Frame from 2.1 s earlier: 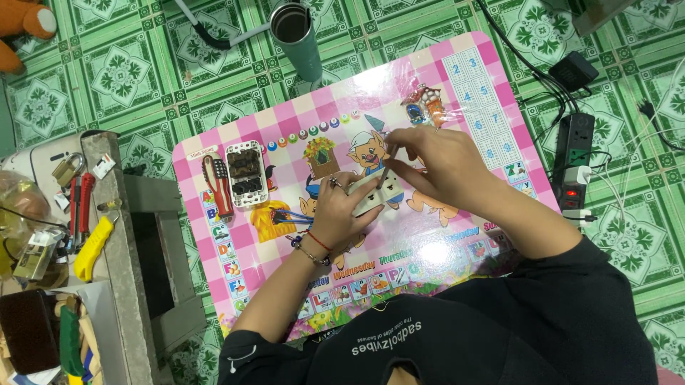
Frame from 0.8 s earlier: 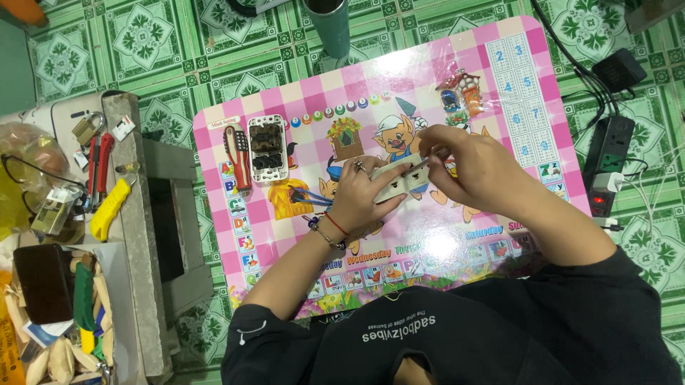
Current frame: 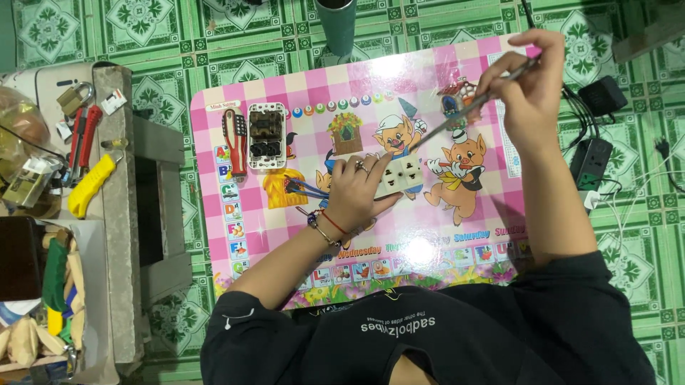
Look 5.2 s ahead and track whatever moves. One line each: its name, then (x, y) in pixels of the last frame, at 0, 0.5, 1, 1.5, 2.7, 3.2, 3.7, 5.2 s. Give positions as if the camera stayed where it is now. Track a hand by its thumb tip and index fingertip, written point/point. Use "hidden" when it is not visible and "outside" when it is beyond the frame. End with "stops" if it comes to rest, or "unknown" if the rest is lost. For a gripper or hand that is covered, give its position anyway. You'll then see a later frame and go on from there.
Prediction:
white power socket with blue wires: (395, 178) (395, 179) (398, 177) (397, 180) (373, 160) (401, 179) stops
long thin metal screwdriver: (473, 105) (462, 89) (459, 93) (459, 92) (454, 96) stops
left hand: (404, 193)/(389, 154) (404, 194)/(387, 161) (408, 198)/(387, 159) (408, 197)/(388, 162) (384, 181)/(364, 145) (405, 195)/(396, 161) (406, 192)/(395, 160) (407, 193)/(410, 169)
right hand: (497, 83)/(515, 45) (486, 76)/(495, 48) (477, 72)/(490, 51) (477, 72)/(488, 50) (476, 73)/(482, 53) (476, 74)/(481, 54) stops

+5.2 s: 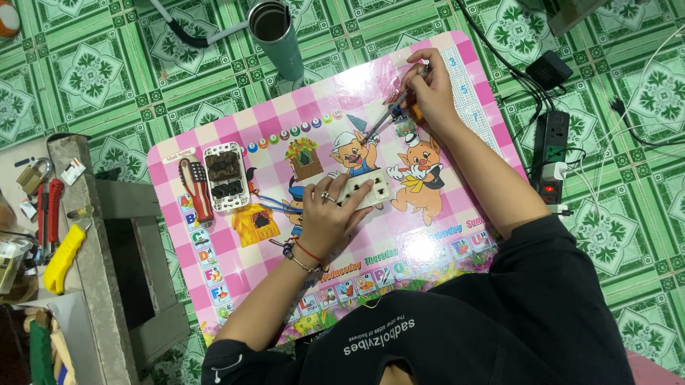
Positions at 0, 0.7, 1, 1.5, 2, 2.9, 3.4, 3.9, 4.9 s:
white power socket with blue wires: (364, 191) (363, 191) (363, 191) (362, 191) (362, 191) (359, 191) (351, 181) stops
long thin metal screwdriver: (395, 104) (395, 104) (395, 105) (395, 104) (393, 106) (392, 115) (404, 112) (381, 126) (375, 127)
left hand: (372, 205)/(369, 181) (370, 205)/(364, 181) (368, 205)/(364, 180) (366, 205)/(360, 184) (366, 205)/(359, 183) (365, 204)/(359, 183) (360, 196)/(344, 168) (359, 196)/(344, 168) (360, 195)/(361, 175)
right hand: (412, 78)/(410, 61) (412, 78)/(410, 62) (412, 78)/(410, 62) (410, 77)/(409, 63) (410, 79)/(405, 63) (400, 88)/(398, 60) (404, 82)/(407, 49) (383, 99)/(381, 78) (378, 100)/(378, 75)

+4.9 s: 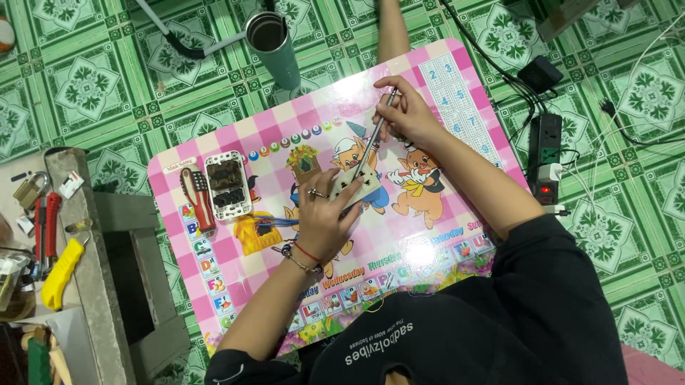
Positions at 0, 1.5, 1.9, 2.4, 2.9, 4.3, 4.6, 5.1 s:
long thin metal screwdriver: (376, 134) (384, 155) (381, 168) (379, 169) (378, 168) (377, 174) (378, 179) (375, 175)
right hand: (378, 107)/(377, 83) (393, 140)/(392, 140) (390, 159)/(388, 157) (389, 162)/(385, 155) (387, 162)/(383, 154) (377, 172)/(370, 164) (374, 188)/(375, 178) (374, 179)/(371, 169)

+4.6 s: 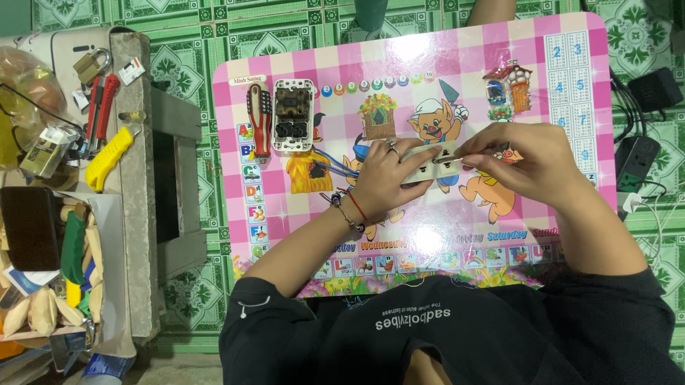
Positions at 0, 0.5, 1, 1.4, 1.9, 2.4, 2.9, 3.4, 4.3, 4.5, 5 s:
long thin metal screwdriver: (474, 153) (472, 147) (471, 141) (472, 146) (471, 148) (478, 141) (480, 140) (481, 138) (480, 144) (475, 148) (471, 145)
right hand: (466, 162)/(470, 150) (468, 152)/(470, 140) (471, 145)/(477, 132) (474, 144)/(481, 133) (476, 146)/(474, 132) (495, 130)/(478, 111) (472, 146)/(482, 102) (467, 145)/(469, 107) (458, 153)/(465, 110) (462, 155)/(455, 135) (470, 152)/(469, 142)

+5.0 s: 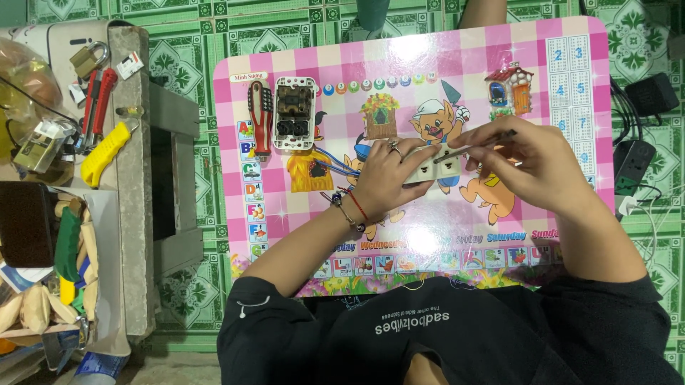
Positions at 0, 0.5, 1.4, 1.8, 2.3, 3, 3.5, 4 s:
long thin metal screwdriver: (475, 147) (478, 144) (473, 143) (458, 145) (483, 127) (477, 138) (466, 146) (472, 130)
right hand: (473, 153)/(473, 143) (472, 146)/(471, 123) (449, 151)/(436, 149) (432, 152)/(439, 153) (449, 141)/(440, 135) (436, 131)/(458, 152) (428, 137)/(460, 164) (438, 142)/(452, 145)

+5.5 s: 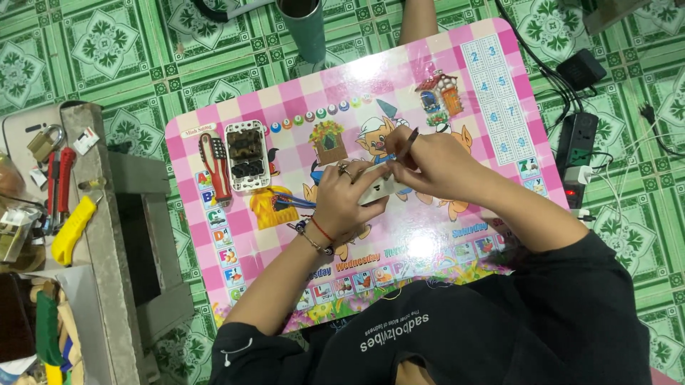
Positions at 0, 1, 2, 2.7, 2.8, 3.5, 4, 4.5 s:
long thin metal screwdriver: (404, 151) (404, 158) (407, 155) (421, 146) (430, 134) (438, 86) stops
left hand: (387, 194)/(386, 169) (393, 194)/(377, 175) (393, 195)/(382, 172) (393, 195)/(380, 172) (393, 194)/(376, 167) stops
right hand: (390, 166)/(393, 152) (390, 170)/(391, 156) (390, 171)/(391, 157) (402, 162)/(401, 149) (410, 148)/(408, 136) (429, 92)/(432, 80) (431, 89)/(433, 79) (432, 88)/(434, 78)

